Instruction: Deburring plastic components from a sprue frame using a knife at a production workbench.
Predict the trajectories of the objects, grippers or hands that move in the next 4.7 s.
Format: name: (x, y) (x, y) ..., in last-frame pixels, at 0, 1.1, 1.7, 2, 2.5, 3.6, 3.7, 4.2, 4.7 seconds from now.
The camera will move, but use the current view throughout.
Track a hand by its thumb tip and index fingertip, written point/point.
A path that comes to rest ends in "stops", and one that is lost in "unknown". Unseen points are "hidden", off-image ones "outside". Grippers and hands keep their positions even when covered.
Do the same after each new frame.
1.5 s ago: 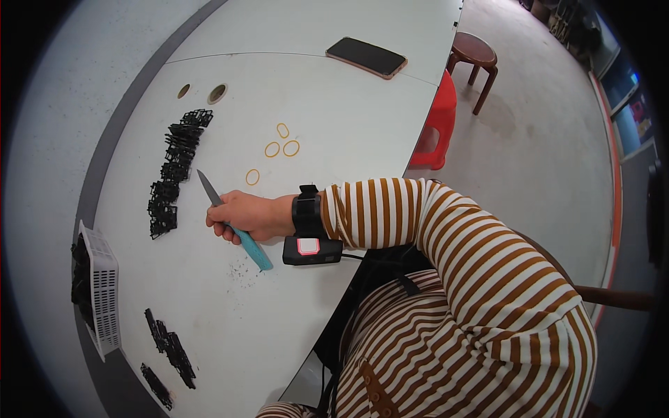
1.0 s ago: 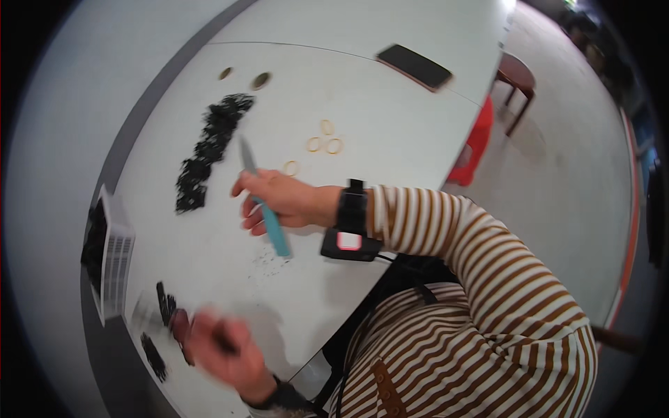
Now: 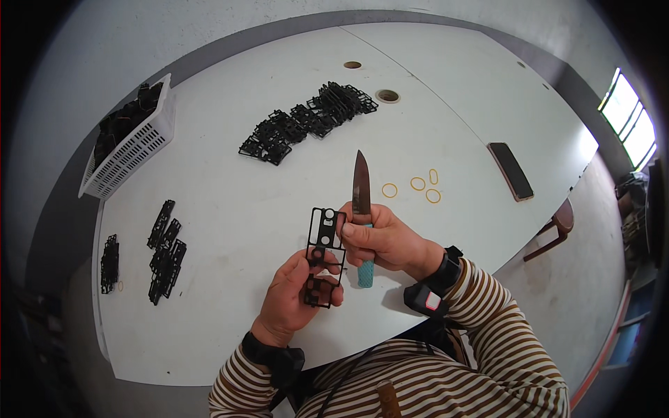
knife with teal handle: (363, 219) (353, 225) (358, 222) (359, 223) (349, 241) (363, 215) (369, 211) (375, 205) (363, 218)
black plastic frame: (325, 258) (333, 278) (334, 271) (336, 267) (342, 285) (334, 257) (337, 248) (341, 241) (332, 256)
left hand: (298, 257)/(329, 256) (318, 260)/(326, 263) (321, 265)/(329, 256) (319, 259)/(327, 249) (321, 258)/(330, 257) (313, 256)/(319, 251) (316, 259)/(322, 253) (325, 266)/(329, 257) (325, 266)/(327, 268)
right hand: (348, 227)/(340, 232) (331, 238)/(333, 242) (336, 232)/(335, 234) (335, 234)/(339, 237) (327, 254)/(344, 263) (344, 215)/(347, 228) (351, 204)/(352, 219) (355, 196)/(358, 210) (340, 222)/(344, 233)

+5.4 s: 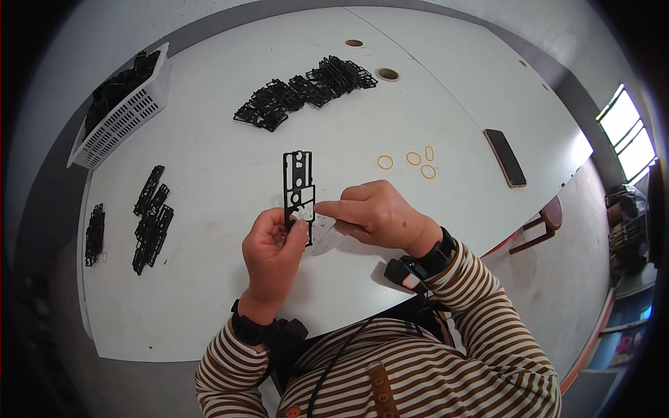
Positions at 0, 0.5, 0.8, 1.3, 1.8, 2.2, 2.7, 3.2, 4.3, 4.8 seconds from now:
knife with teal handle: (350, 214) (343, 223) (342, 200) (341, 218) (346, 201) (343, 203) (344, 193) (363, 178) (351, 188) (348, 201)
black plastic frame: (299, 199) (300, 195) (276, 185) (291, 191) (266, 179) (273, 186) (272, 182) (320, 203) (280, 210) (290, 208)
left hand: (301, 223)/(296, 219) (295, 220)/(292, 214) (277, 213)/(273, 204) (279, 215)/(278, 210) (263, 207)/(263, 201) (267, 209)/(271, 202) (269, 211)/(272, 203) (301, 233)/(306, 223) (263, 211)/(271, 208) (277, 219)/(278, 218)
right hand: (340, 224)/(325, 208) (330, 232)/(319, 218) (337, 208)/(333, 197) (346, 223)/(346, 216) (341, 203)/(343, 212) (339, 208)/(340, 211) (343, 195)/(337, 203) (351, 177)/(339, 181) (350, 185)/(344, 188) (352, 206)/(349, 200)

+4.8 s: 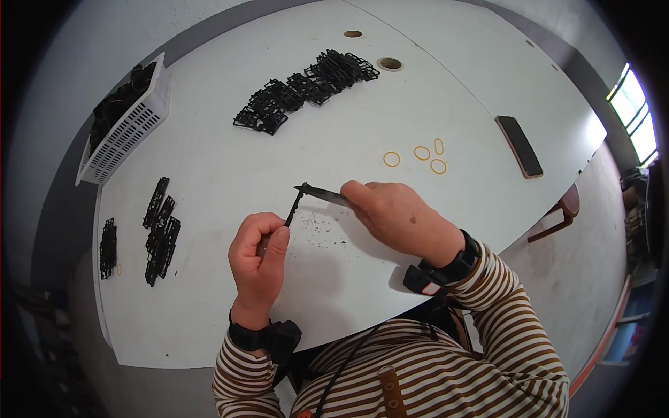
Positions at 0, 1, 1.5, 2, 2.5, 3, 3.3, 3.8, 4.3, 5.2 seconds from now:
knife with teal handle: (353, 204) (360, 182) (355, 180) (350, 186) (353, 191) (361, 178) (359, 180) (351, 186) (345, 194) (351, 191)
black plastic frame: (287, 219) (252, 114) (257, 117) hidden hidden hidden hidden hidden hidden hidden
black plastic frame: hidden (163, 248) (163, 248) (165, 249) (164, 234) (325, 212) (332, 224) (292, 235) (267, 236) (304, 247)
left hand: (279, 228)/(280, 226) (239, 113)/(242, 116) (224, 164)/(220, 162) (160, 265)/(148, 249) (176, 255)/(155, 236) (296, 230)/(285, 210) (298, 232)/(306, 224) (279, 227)/(284, 221) (247, 220)/(259, 219) (285, 234)/(293, 234)
right hand: (357, 209)/(354, 202) (355, 180)/(358, 184) (356, 180)/(357, 183) (349, 183)/(351, 189) (344, 192)/(343, 200) (347, 176)/(340, 189) (345, 178)/(342, 192) (341, 182)/(336, 193) (342, 190)/(336, 198) (339, 195)/(334, 199)

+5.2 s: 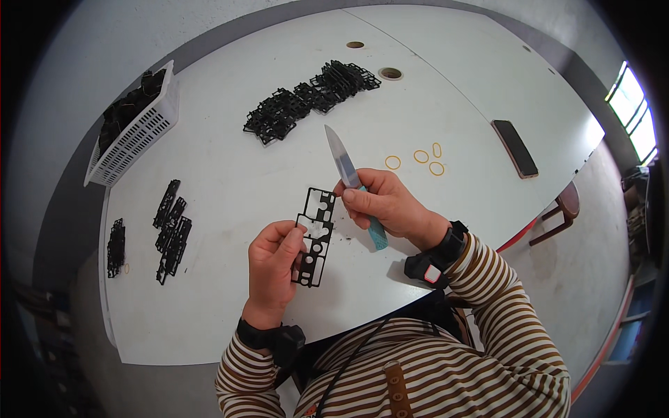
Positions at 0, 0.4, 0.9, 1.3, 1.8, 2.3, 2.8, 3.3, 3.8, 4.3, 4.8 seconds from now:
knife with teal handle: (355, 189) (351, 195) (375, 173) (373, 175) (370, 183) (364, 194) (363, 198) (362, 200) (354, 213) (339, 235) (360, 199)
black plastic frame: (314, 237) (323, 239) (333, 208) (319, 202) (303, 216) (295, 216) (295, 219) (295, 222) (291, 228) (277, 225) (306, 252)
left hand: (294, 230)/(301, 231) (306, 235)/(311, 234) (291, 228)/(306, 222) (275, 226)/(276, 212) (253, 222)/(254, 211) (242, 228)/(236, 210) (244, 230)/(240, 215) (249, 224)/(246, 212) (250, 222)/(242, 208) (258, 219)/(251, 203) (291, 234)/(293, 211)
right hand: (344, 193)/(339, 197) (340, 208)/(341, 206) (360, 176)/(360, 177) (362, 179)/(361, 178) (353, 191)/(357, 194) (349, 204)/(357, 209) (347, 213)/(356, 214) (344, 217)/(358, 218) (340, 226)/(347, 231) (323, 242)/(322, 248) (336, 204)/(334, 212)

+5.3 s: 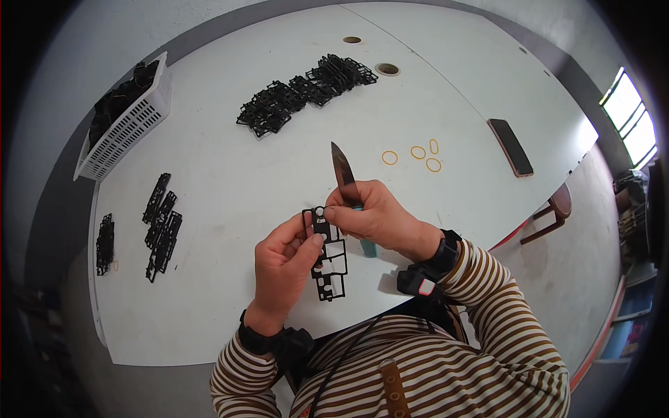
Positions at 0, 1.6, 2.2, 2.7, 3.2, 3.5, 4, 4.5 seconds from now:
knife with teal handle: (353, 201) (356, 199) (367, 183) (368, 184) (385, 173) (387, 173) (391, 173) (380, 178)
black plastic frame: (327, 254) (326, 250) (330, 230) (330, 218) (337, 196) (338, 193) (345, 192) (335, 196)
left hand: (317, 237)/(317, 213) (305, 226)/(311, 226) (311, 237)/(318, 229) (307, 230)/(315, 217) (319, 243)/(314, 219) (318, 245)/(311, 217) (312, 246)/(315, 219) (313, 251)/(317, 223)
right hand: (327, 211)/(329, 216) (331, 211)/(338, 220) (344, 186)/(346, 195) (346, 190)/(351, 201) (363, 168)/(363, 179) (367, 167)/(366, 178) (377, 165)/(372, 173) (365, 162)/(366, 177)

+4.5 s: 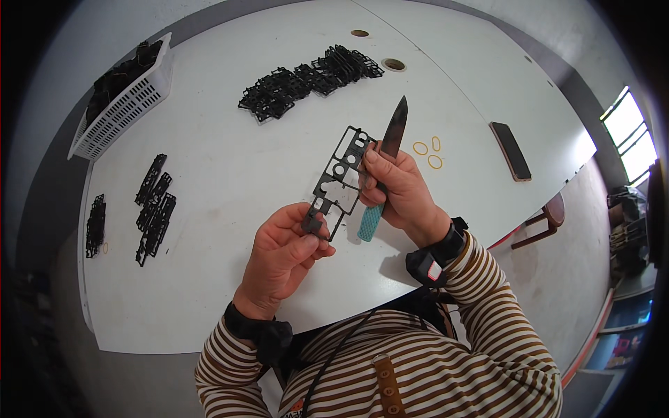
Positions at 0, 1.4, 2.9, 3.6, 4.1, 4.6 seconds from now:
knife with teal handle: (385, 168) (379, 164) (366, 176) (371, 172) (353, 213) (354, 210)
black plastic frame: (339, 184) (338, 184) (326, 197) (295, 169) (292, 178) (293, 185)
left hand: (312, 238)/(318, 210) (322, 242)/(317, 224) (322, 234)/(322, 228) (302, 219)/(295, 210) (298, 215)/(290, 213) (297, 217)/(292, 215)
right hand: (370, 152)/(370, 167) (364, 154)/(362, 166) (347, 172)/(344, 186) (369, 148)/(355, 159) (349, 213)/(353, 212) (339, 205)/(348, 207)

